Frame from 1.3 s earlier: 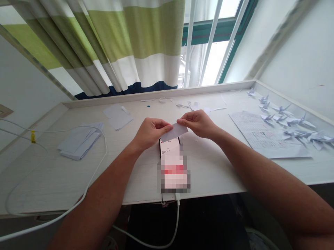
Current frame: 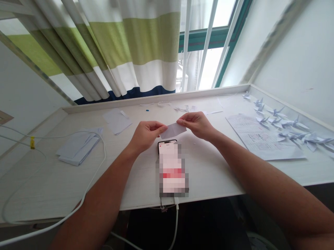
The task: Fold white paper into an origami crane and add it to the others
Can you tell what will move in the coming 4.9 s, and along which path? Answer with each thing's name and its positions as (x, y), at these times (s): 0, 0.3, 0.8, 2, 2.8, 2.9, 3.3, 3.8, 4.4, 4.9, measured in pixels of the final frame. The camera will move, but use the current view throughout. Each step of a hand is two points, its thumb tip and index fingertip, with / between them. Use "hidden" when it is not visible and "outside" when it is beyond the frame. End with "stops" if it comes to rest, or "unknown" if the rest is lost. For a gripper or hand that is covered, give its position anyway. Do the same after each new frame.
small folded white paper: (173, 131) (172, 132) (171, 133) (170, 122) (175, 123) (175, 122) (171, 128) (171, 132) (172, 131) (175, 135)
left hand: (170, 126)/(167, 128) (170, 126)/(168, 127) (168, 128)/(169, 128) (164, 124)/(166, 126) (170, 130)/(173, 133) (169, 128)/(171, 130) (166, 124)/(167, 125) (170, 128)/(170, 129) (173, 128)/(170, 126) (178, 130)/(174, 134)
right hand: (176, 120)/(178, 125) (174, 126)/(175, 128) (173, 128)/(173, 130) (172, 127)/(172, 118) (177, 119)/(174, 116) (178, 117)/(175, 115) (174, 124)/(174, 126) (171, 129)/(171, 131) (172, 127)/(171, 128) (172, 125)/(174, 131)

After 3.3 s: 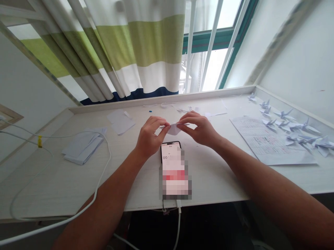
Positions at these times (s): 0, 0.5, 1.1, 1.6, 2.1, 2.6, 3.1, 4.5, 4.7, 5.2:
small folded white paper: (174, 129) (174, 133) (175, 133) (178, 137) (179, 130) (179, 131) (178, 131) (171, 123) stops
left hand: (169, 126)/(170, 126) (173, 129)/(173, 130) (176, 129)/(173, 128) (181, 132)/(177, 135) (183, 133)/(180, 137) (185, 135)/(183, 139) (185, 135)/(181, 139) (174, 124)/(176, 127) (174, 124)/(176, 130) (174, 125)/(174, 130)

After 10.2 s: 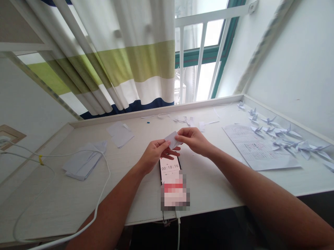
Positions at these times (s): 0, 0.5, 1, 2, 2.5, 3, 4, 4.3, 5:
small folded white paper: (173, 140) (171, 138) (173, 140) (173, 140) (173, 141) (175, 144) (178, 145) (176, 144) (173, 140)
left hand: (174, 140)/(178, 143) (174, 141)/(177, 141) (179, 146)/(180, 143) (179, 145)/(179, 144) (177, 146)/(178, 145) (178, 149)/(176, 151) (176, 144)/(178, 151) (177, 144)/(176, 151) (175, 140)/(174, 147)
right hand: (174, 137)/(176, 139) (174, 138)/(172, 133) (174, 137)/(175, 137) (174, 137)/(176, 133) (173, 138)/(172, 132) (173, 142)/(168, 136) (180, 140)/(180, 142) (176, 138)/(175, 136) (173, 140)/(175, 136)

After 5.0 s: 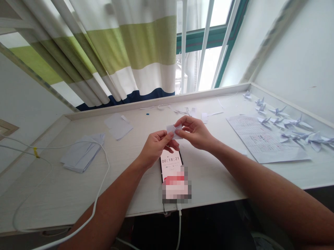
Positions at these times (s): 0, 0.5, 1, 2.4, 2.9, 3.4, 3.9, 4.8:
left hand: (177, 131)/(176, 139) (179, 132)/(177, 139) (178, 131)/(177, 134) (182, 135)/(179, 139) (184, 137)/(182, 141) (183, 136)/(181, 139) (178, 131)/(177, 134) (180, 137)/(183, 136)
right hand: (174, 131)/(176, 128) (172, 132)/(175, 123) (175, 126)/(174, 121) (171, 132)/(171, 123) (171, 132)/(171, 122) (174, 124)/(172, 118) (171, 131)/(174, 132) (173, 128)/(176, 136)

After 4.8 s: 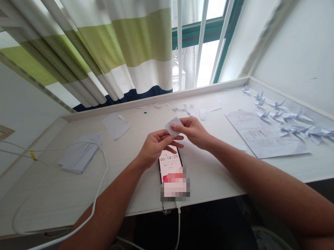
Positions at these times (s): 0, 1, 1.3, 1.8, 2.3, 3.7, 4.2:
left hand: (178, 134)/(181, 134) (180, 135)/(180, 137) (177, 132)/(177, 132) (174, 129)/(175, 132) (175, 130)/(175, 133) (171, 128)/(171, 128) (170, 127)/(168, 125)
right hand: (170, 126)/(173, 134) (169, 125)/(171, 132) (174, 118)/(174, 126) (171, 123)/(172, 130) (172, 124)/(173, 130) (169, 126)/(170, 126) (169, 126)/(171, 129)

